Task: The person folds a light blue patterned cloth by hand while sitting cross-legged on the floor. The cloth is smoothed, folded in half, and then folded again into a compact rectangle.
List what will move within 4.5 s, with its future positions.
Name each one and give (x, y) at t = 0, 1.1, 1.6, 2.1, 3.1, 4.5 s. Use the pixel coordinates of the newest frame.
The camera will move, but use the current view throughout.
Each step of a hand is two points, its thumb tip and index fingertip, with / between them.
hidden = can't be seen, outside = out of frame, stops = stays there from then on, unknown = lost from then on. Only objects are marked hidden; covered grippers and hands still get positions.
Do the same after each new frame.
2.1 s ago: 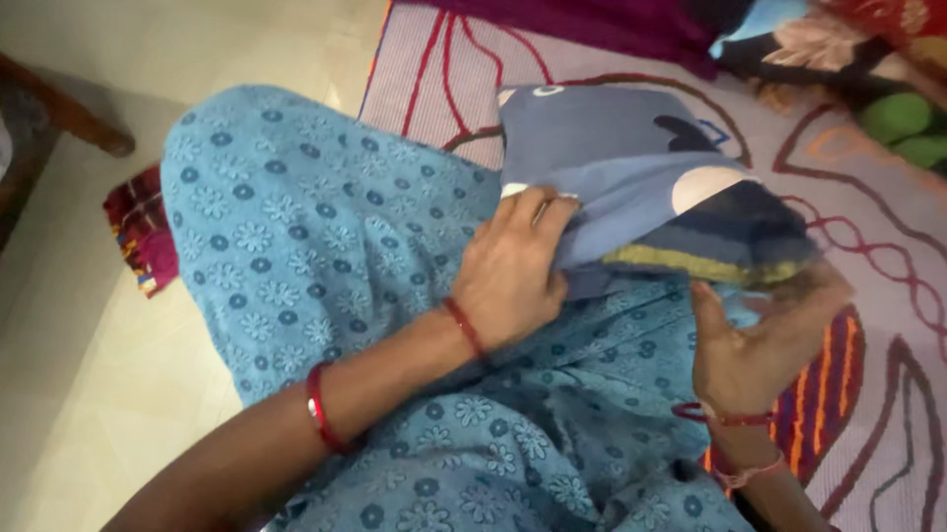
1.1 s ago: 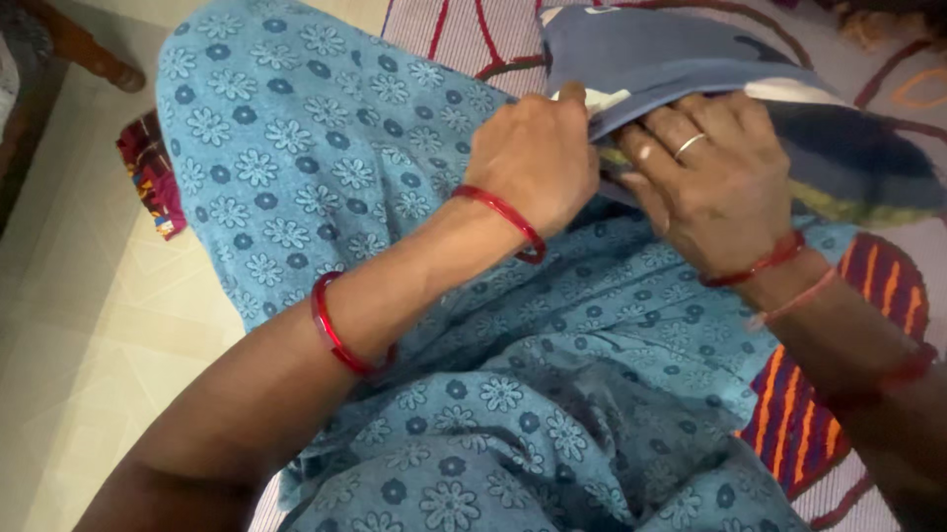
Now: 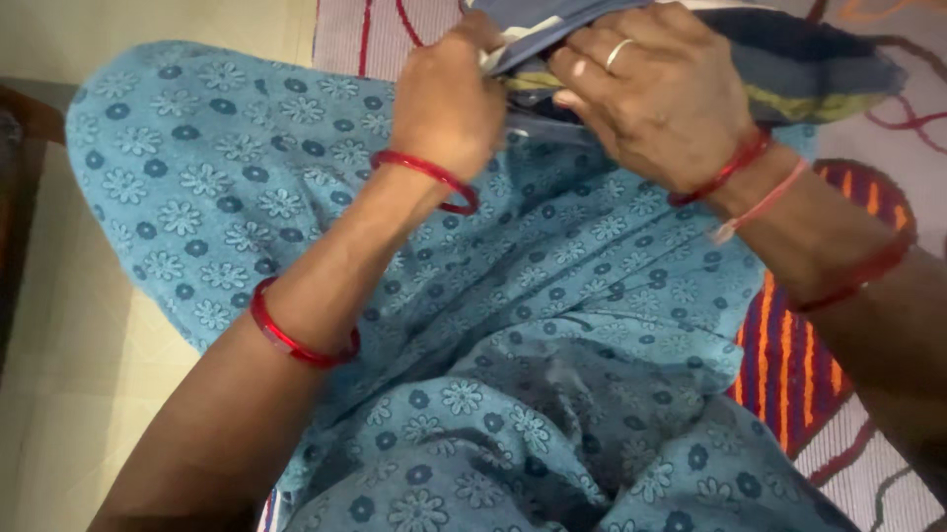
light blue patterned pillowcase: (570, 15) (596, 71) outside (456, 6) outside outside
navy striped pillow with yellow edge: (777, 66) (712, 200) (710, 74) outside outside outside
left hand: (480, 78)/(488, 41) (580, 217)/(500, 140) (475, 46)/(466, 7) outside outside outside
right hand: (563, 101)/(563, 60) (668, 71)/(681, 9) outside outside outside outside

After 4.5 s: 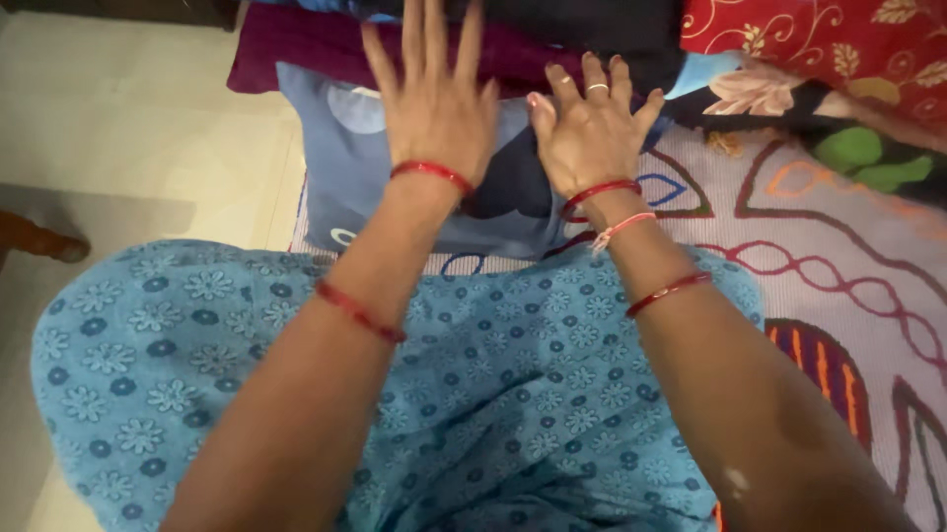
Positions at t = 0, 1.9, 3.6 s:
light blue patterned pillowcase: (444, 177) (442, 164) (430, 247)
navy striped pillow with yellow edge: (651, 133) (624, 106) (626, 263)
left hand: (492, 86)/(462, 21) (417, 53)/(398, 52) (394, 114)/(366, 109)
right hand: (535, 100)/(554, 69) (485, 107)/(512, 68) (584, 129)/(607, 146)

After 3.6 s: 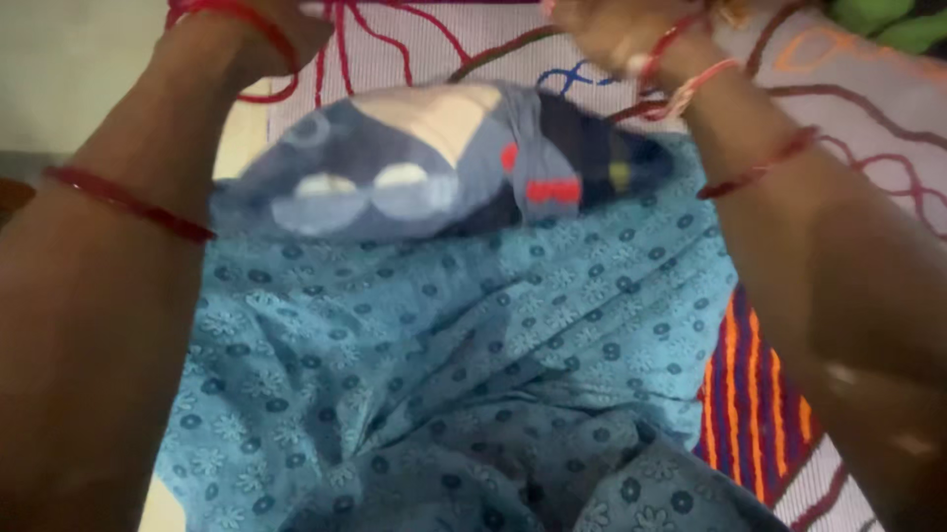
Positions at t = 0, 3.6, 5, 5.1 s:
light blue patterned pillowcase: (400, 163) (410, 66) (366, 71) (374, 66)
navy striped pillow with yellow edge: (614, 160) hidden (536, 110) (539, 125)
left hand: (330, 5)/(304, 8) outside outside/(200, 17) outside/(208, 9)

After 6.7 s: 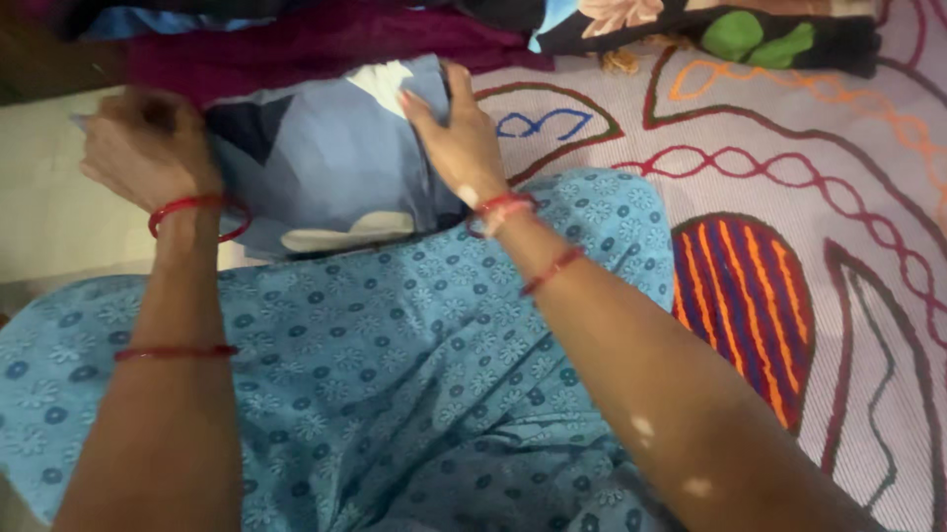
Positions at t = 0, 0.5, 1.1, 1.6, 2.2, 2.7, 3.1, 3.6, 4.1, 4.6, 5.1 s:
light blue patterned pillowcase: (318, 160) (337, 189) (380, 218) (340, 222) (353, 212) (356, 220) (316, 217) (328, 191) (319, 196) (328, 201) (291, 207)
navy striped pillow with yellow edge: hidden hidden (541, 181) (525, 201) (501, 213) (506, 205) (372, 273) (436, 261) (446, 264) (413, 281) (412, 288)
left hand: (186, 132)/(160, 105) (161, 140)/(168, 148) (337, 170)/(303, 170) (461, 252)/(434, 199) (399, 300)/(352, 278) (425, 309)/(381, 339) (289, 267)/(265, 267) (279, 284)/(263, 280) (302, 291)/(291, 289) (296, 267)/(284, 263) (386, 255)/(359, 215)
right hand: (412, 93)/(441, 69) (497, 116)/(470, 129) (469, 232)/(471, 234) (492, 284)/(467, 244) (457, 301)/(411, 266) (450, 298)/(417, 268) (377, 210)/(369, 209) (336, 328)/(300, 289) (316, 336)/(311, 290) (334, 345)/(363, 314) (420, 299)/(408, 238)

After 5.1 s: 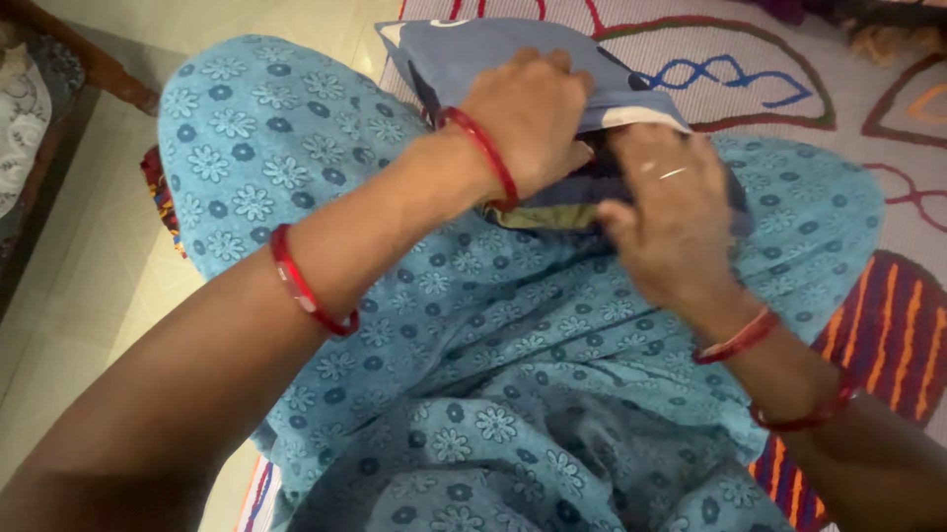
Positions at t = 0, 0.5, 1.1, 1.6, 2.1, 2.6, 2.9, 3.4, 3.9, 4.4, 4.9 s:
light blue patterned pillowcase: (511, 59) (493, 73) (481, 59) (408, 57) (470, 62) (543, 69) (520, 69) (514, 68) (523, 65) (503, 60) (526, 62)
navy striped pillow with yellow edge: (599, 189) (607, 195) (583, 189) (588, 164) (583, 165) (633, 152) (633, 156) (649, 161) (676, 161) (691, 156) (704, 152)
left hand: (576, 148)/(569, 96) (643, 127)/(682, 108) (667, 102)/(664, 98) (635, 47)/(635, 40) unknown
right hand: (602, 203)/(622, 136) (666, 192)/(708, 200) (673, 232)/(735, 221) (685, 215)/(727, 203) (682, 217)/(730, 180) (513, 218)/(514, 148) (490, 211)/(495, 156) (483, 214)/(477, 183) (501, 149)/(522, 134) (523, 144)/(552, 109) (524, 160)/(566, 137)

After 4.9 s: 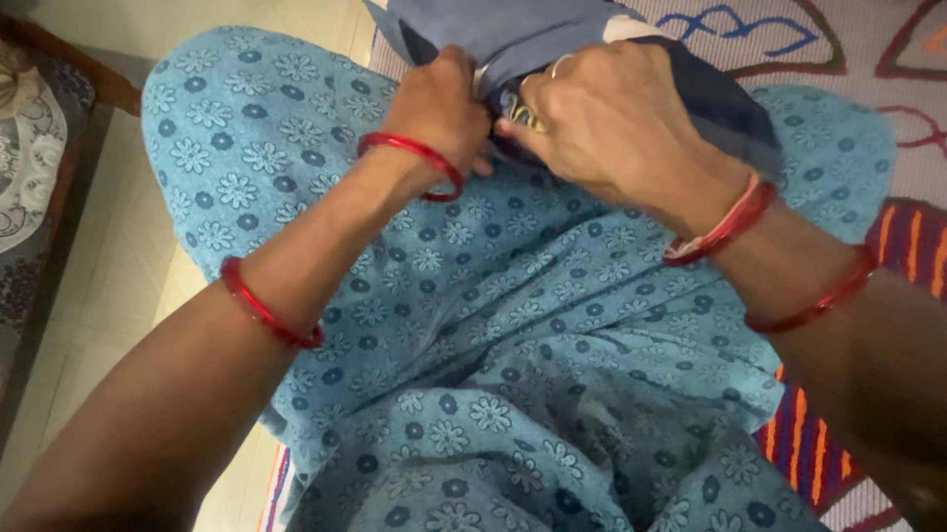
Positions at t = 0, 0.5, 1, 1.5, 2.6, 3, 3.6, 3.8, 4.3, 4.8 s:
light blue patterned pillowcase: (503, 30) (530, 103) (524, 26) (576, 27) (539, 47) (492, 34) (431, 17) (434, 18) (510, 19) (497, 18)
navy striped pillow with yellow edge: (695, 106) (604, 94) (636, 97) (629, 115) (571, 132) (561, 126) (590, 119) (585, 136) (609, 113) (618, 112)
left hand: (486, 109)/(467, 83) (494, 10)/(489, 14) (430, 7)/(426, 38) (542, 48)/(545, 32) (601, 58)/(593, 39) (586, 17)/(593, 10) (587, 7)/outside (587, 8)/outside (459, 92)/(461, 44) (487, 97)/(453, 63)
right hand: (507, 133)/(549, 105) (559, 20)/(597, 22) (500, 133)/(541, 126) (556, 201)/(561, 116) (665, 146)/(677, 194) (672, 135)/(726, 184) (677, 170)/(737, 217) (697, 181)/(758, 214) (531, 225)/(517, 157) (517, 182)/(491, 135)

